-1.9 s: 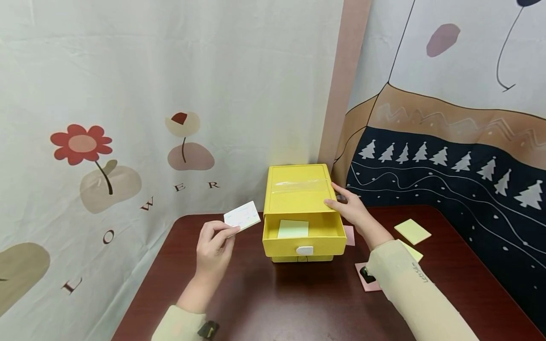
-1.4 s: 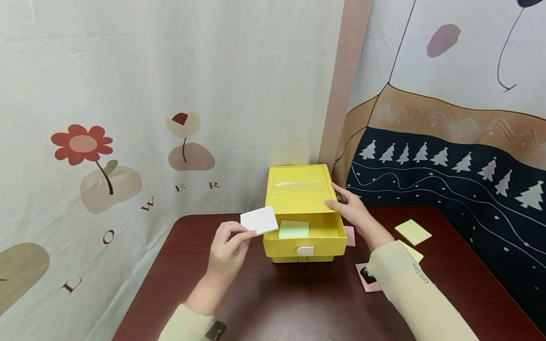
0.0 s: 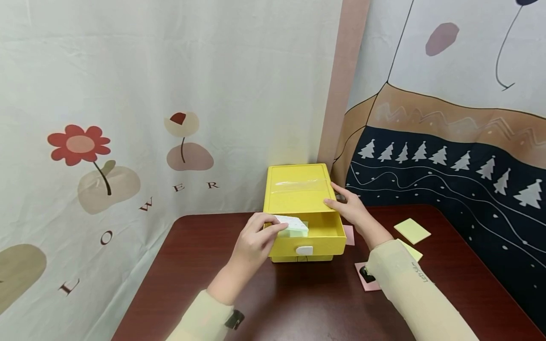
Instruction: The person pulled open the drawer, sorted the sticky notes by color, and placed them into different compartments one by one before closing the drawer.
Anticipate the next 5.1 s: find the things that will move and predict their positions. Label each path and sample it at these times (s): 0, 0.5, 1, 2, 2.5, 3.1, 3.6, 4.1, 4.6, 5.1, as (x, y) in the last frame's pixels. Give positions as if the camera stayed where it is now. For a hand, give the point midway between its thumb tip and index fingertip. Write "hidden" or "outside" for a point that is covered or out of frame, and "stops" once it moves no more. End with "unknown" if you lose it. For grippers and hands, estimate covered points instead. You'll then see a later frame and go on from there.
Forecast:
green sticky note pad with white backing: (292, 225) (299, 223) (307, 221) stops
left hand: (276, 228) (282, 221) (289, 219) (293, 222) (294, 224) (285, 235) (277, 243) (277, 242) (277, 238) (276, 236)

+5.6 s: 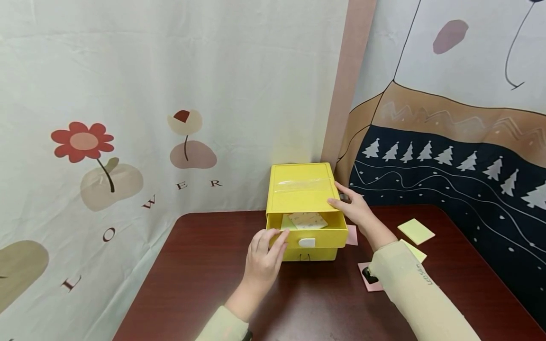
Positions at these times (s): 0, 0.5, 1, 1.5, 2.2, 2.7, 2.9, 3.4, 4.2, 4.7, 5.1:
yellow drawer with white handle: (307, 235) (306, 231) (305, 226) (305, 223) stops
left hand: (280, 237) (280, 232) (280, 227) (281, 223) (281, 222) (276, 217) (271, 206) (269, 198) stops

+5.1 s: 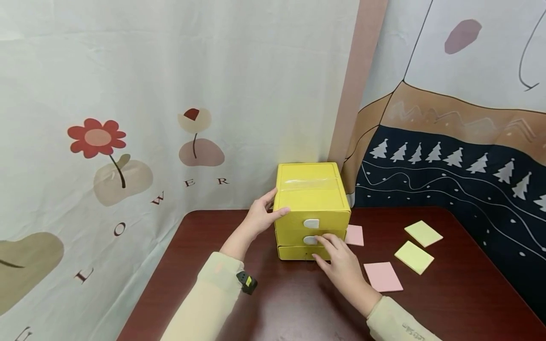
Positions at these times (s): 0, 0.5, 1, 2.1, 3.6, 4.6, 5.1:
yellow drawer with white handle: (311, 238) (311, 238) (311, 238) (311, 245) (312, 251) (313, 257) (313, 259)
right hand: (307, 247) (304, 243) (307, 242) (308, 252) (311, 263) (311, 270) (311, 271)

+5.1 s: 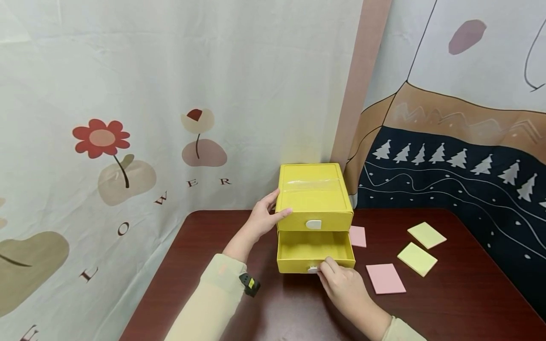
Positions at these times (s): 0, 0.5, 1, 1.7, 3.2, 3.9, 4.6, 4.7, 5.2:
pink sticky note pad with white backing: (386, 278) (386, 278) (386, 278) (386, 278) (386, 278) (382, 278) (383, 273) (382, 273) (380, 262)
right hand: (313, 272) (312, 268) (322, 264) (371, 247) (373, 273) (374, 277) (378, 266) stops

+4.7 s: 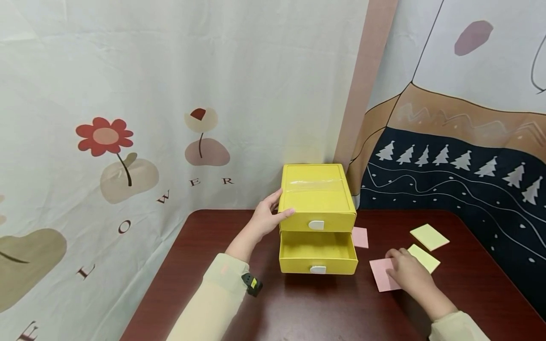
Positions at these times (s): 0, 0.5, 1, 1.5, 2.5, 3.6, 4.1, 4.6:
pink sticky note pad with white backing: (386, 275) (384, 264) (385, 253) (383, 247) (368, 248) (339, 247) (335, 244) (329, 242)
right hand: (381, 266) (381, 264) (384, 259) (382, 256) (368, 260) (337, 257) (331, 251) (326, 247)

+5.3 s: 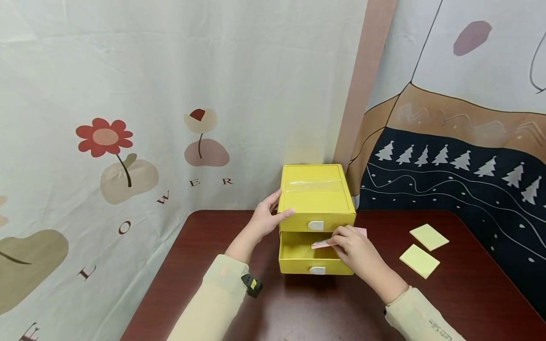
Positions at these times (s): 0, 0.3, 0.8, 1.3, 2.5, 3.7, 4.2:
right hand: (323, 247) (322, 248) (322, 248) (322, 245) (346, 234) (353, 230) (348, 232)

